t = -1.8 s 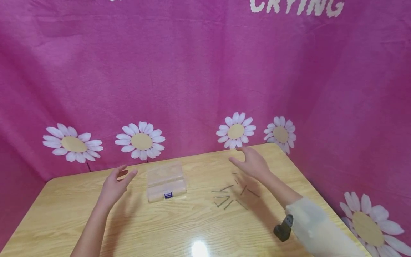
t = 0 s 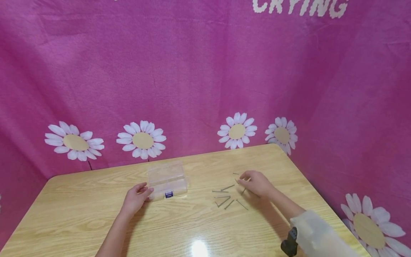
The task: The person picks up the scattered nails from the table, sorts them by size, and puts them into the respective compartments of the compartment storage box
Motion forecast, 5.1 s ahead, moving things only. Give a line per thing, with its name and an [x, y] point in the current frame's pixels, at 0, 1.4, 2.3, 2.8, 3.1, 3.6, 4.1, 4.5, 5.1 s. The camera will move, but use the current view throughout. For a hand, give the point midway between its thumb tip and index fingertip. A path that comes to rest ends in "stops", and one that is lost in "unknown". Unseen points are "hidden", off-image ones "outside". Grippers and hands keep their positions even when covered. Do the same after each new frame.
long metal nail: [227, 188] [227, 188] [226, 188] [225, 189] [225, 189] [224, 185] [219, 183] [214, 182] [199, 179]
right hand: [241, 177] [233, 180] [229, 184] [228, 186] [229, 186] [227, 183] [223, 181] [217, 179] [203, 176]

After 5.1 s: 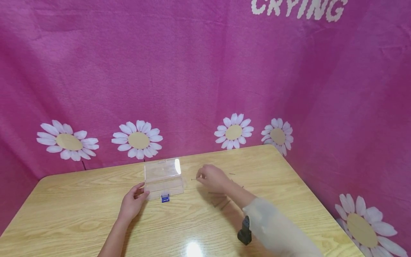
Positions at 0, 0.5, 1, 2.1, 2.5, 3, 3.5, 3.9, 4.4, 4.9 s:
long metal nail: [196, 179] [185, 180] [178, 184] [164, 188] [159, 190] [153, 192] stops
right hand: [200, 177] [190, 178] [182, 180] [171, 185] [167, 187] [161, 189] stops

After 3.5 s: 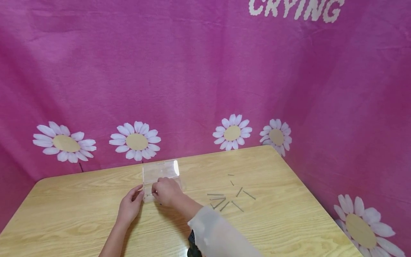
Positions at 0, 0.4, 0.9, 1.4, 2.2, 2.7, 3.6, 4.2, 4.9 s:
right hand: [159, 190] [159, 191] [159, 191] [160, 191] [159, 190] [167, 185] [183, 188] [204, 190] [222, 192]

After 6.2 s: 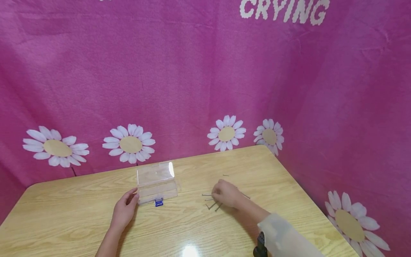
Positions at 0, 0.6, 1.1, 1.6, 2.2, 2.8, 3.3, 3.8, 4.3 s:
long metal nail: [209, 195] [197, 192] [184, 190] [172, 190] [161, 191] [151, 195] [147, 196] stops
right hand: [214, 192] [204, 188] [191, 186] [181, 186] [171, 187] [162, 190] [157, 192] stops

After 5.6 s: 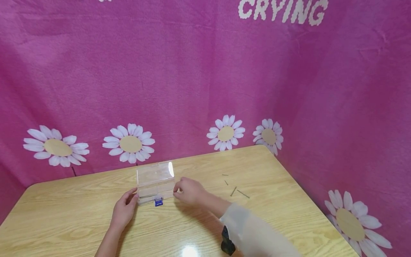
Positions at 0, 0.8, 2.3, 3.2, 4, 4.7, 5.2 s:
long metal nail: [212, 199] [212, 199] [212, 199] [211, 198] [194, 193] [181, 189] [169, 191]
right hand: [178, 190] [202, 190] [220, 192] [217, 195] [201, 189] [189, 186] [178, 186]

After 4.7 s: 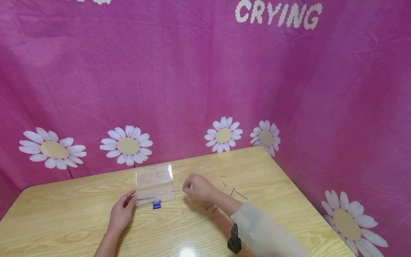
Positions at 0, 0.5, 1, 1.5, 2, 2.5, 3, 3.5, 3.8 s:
long metal nail: [179, 191] [167, 192] [159, 194] [154, 196] [149, 197] [145, 198] stops
right hand: [187, 187] [176, 188] [169, 190] [164, 192] [160, 192] [157, 193] [156, 193] [154, 193] [159, 191]

